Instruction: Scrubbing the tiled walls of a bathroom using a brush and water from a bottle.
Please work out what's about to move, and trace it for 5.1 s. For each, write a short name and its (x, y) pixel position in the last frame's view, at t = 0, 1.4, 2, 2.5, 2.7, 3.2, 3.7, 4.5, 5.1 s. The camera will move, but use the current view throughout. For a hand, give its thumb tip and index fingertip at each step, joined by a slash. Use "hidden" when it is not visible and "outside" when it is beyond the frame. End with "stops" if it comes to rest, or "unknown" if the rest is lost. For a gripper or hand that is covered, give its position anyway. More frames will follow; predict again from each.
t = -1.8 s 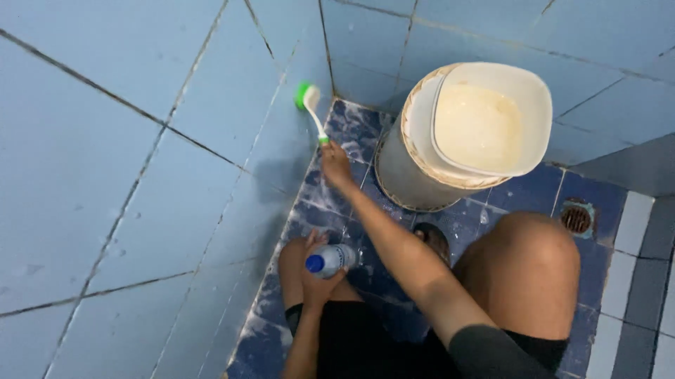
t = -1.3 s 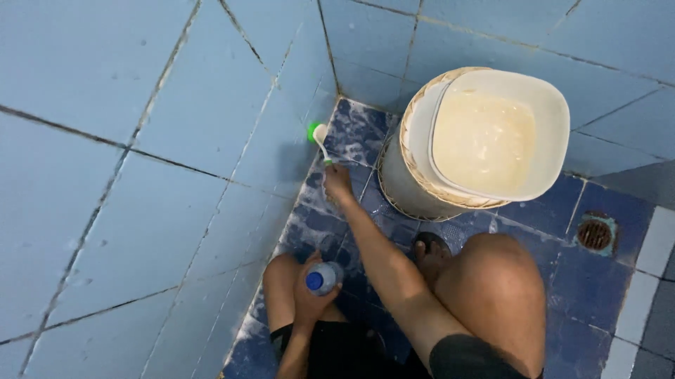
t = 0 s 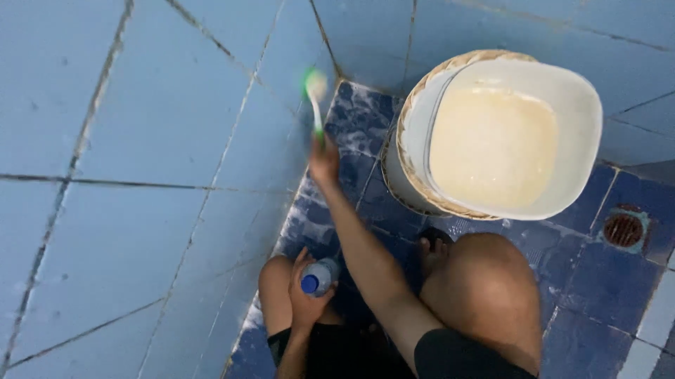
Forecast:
white and green scrub brush: (316, 112) (318, 52) (291, 18) (307, 91) (192, 23) (316, 95) (323, 147) outside outside
plastic bottle with blue cap: (320, 276) (330, 268) (337, 268) (335, 268) (332, 271) (333, 264) (346, 269) (453, 332) outside
left hand: (336, 282)/(314, 260) (346, 274)/(324, 253) (353, 275)/(334, 252) (354, 280)/(337, 251) (356, 277)/(333, 243) (350, 275)/(334, 247) (359, 279)/(340, 248) (502, 340)/(501, 321) outside
right hand: (318, 133)/(309, 146) (307, 49)/(300, 34) (297, 61)/(305, 41) (309, 125)/(303, 126) (229, 102)/(234, 55) (319, 119)/(312, 132) (333, 170)/(329, 167) outside outside

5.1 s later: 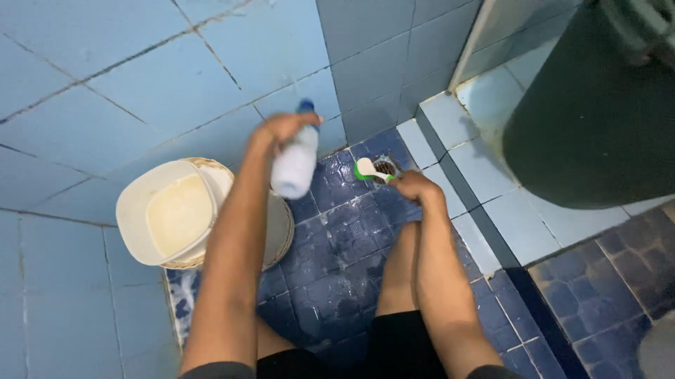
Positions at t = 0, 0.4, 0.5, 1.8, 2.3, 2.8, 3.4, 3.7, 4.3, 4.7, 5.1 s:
white and green scrub brush: (381, 175) (373, 163) (378, 132) (302, 101) (293, 96) (228, 22) outside (178, 197) (199, 200) (194, 213) (240, 94)
plastic bottle with blue cap: (296, 154) (295, 148) (305, 158) (314, 271) (319, 261) (314, 260) (309, 261) (312, 260) (306, 267) stops
left hand: (321, 130)/(319, 132) (324, 115)/(299, 122) (332, 134)/(312, 136) (329, 283)/(311, 258) (334, 271)/(311, 247) (331, 270)/(312, 246) (326, 270)/(304, 245) (324, 276)/(306, 252) (321, 281)/(301, 256) (325, 281)/(306, 255) (326, 284)/(305, 257)
right hand: (390, 179)/(399, 189) (383, 168)/(390, 183) (388, 150)/(389, 156) (319, 121)/(328, 115) (312, 114)/(325, 105) (258, 50)/(282, 43) outside (196, 199)/(219, 184) (202, 199)/(230, 188) (202, 204)/(247, 197) (266, 121)/(280, 107)

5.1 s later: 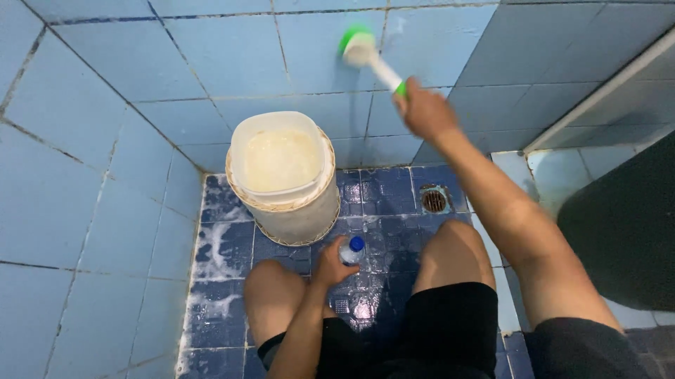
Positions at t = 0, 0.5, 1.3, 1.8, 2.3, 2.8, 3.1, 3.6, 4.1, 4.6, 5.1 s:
white and green scrub brush: (382, 69) (379, 103) (329, 93) (380, 127) (421, 117) (442, 131) (451, 121) (414, 90) (419, 85) (417, 54) (470, 91)
plastic bottle with blue cap: (351, 252) (357, 255) (360, 259) (352, 255) (355, 252) (358, 253) (361, 254) (364, 251) (370, 254) (369, 254) (365, 252)
left hand: (361, 271)/(350, 239) (365, 275)/(360, 245) (366, 277)/(361, 246) (360, 273)/(356, 244) (363, 269)/(359, 240) (367, 271)/(362, 241) (369, 272)/(361, 240) (373, 270)/(369, 240) (380, 272)/(377, 244) (378, 273)/(373, 245) (375, 270)/(371, 243)
right hand: (393, 100)/(405, 95) (392, 124)/(406, 119) (351, 112)/(361, 103) (393, 146)/(403, 141) (431, 139)/(444, 137) (455, 146)/(467, 145) (465, 135)/(481, 133) (426, 109)/(445, 108) (430, 105)/(443, 104) (427, 86)/(438, 86) (463, 116)/(468, 121)

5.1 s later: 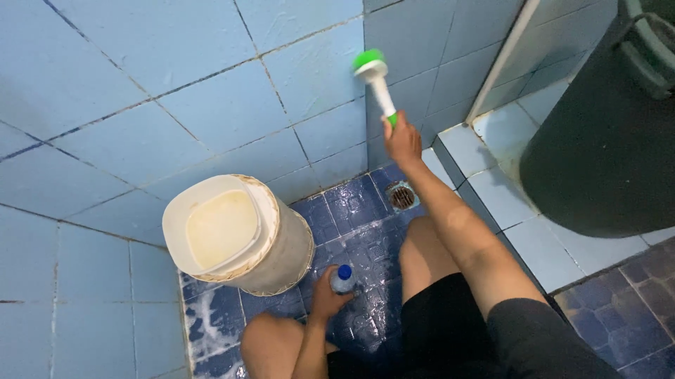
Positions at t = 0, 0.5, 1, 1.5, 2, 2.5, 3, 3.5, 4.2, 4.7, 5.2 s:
white and green scrub brush: (382, 95) (396, 39) (394, 96) (302, 152) (212, 230) (412, 168) (437, 166) (422, 144) (425, 62) (340, 105) (432, 54)
plastic bottle with blue cap: (342, 280) (340, 282) (335, 285) (338, 282) (338, 279) (335, 288) (383, 93) (349, 209) (317, 306) (323, 302) (314, 313)
left hand: (356, 294)/(345, 269) (353, 296)/(342, 270) (349, 299)/(340, 275) (349, 301)/(333, 270) (353, 296)/(334, 265) (345, 272)/(336, 263) (431, 68)/(401, 71) (374, 195)/(359, 185) (335, 312)/(312, 295) (339, 311)/(318, 289) (330, 322)/(306, 300)
right hand: (385, 120)/(392, 122) (393, 67)/(401, 76) (398, 121)/(407, 123) (326, 173)/(335, 159) (227, 219)/(255, 221) (416, 178)/(402, 192) (440, 171)/(425, 182) (420, 161)/(414, 170) (419, 92)/(418, 94) (357, 127)/(366, 120) (419, 80)/(419, 83)

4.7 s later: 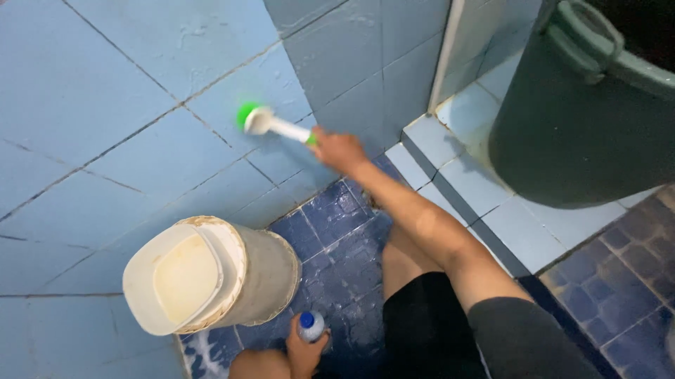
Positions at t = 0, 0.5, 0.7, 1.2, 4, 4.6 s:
white and green scrub brush: (287, 128) (368, 61) (338, 99) (317, 137) (573, 136) (244, 16)
plastic bottle with blue cap: (311, 326) (304, 338) (305, 337) (306, 337) outside (57, 192)
left hand: (328, 333)/(305, 314) (322, 345)/(294, 325) (322, 342)/(295, 323) (322, 341)/(293, 321) outside (157, 124)/(89, 115)
right hand: (309, 147)/(318, 137) (361, 90)/(363, 92) (347, 126)/(351, 122) (326, 160)/(331, 163) (593, 141)/(622, 185) (249, 16)/(234, 38)

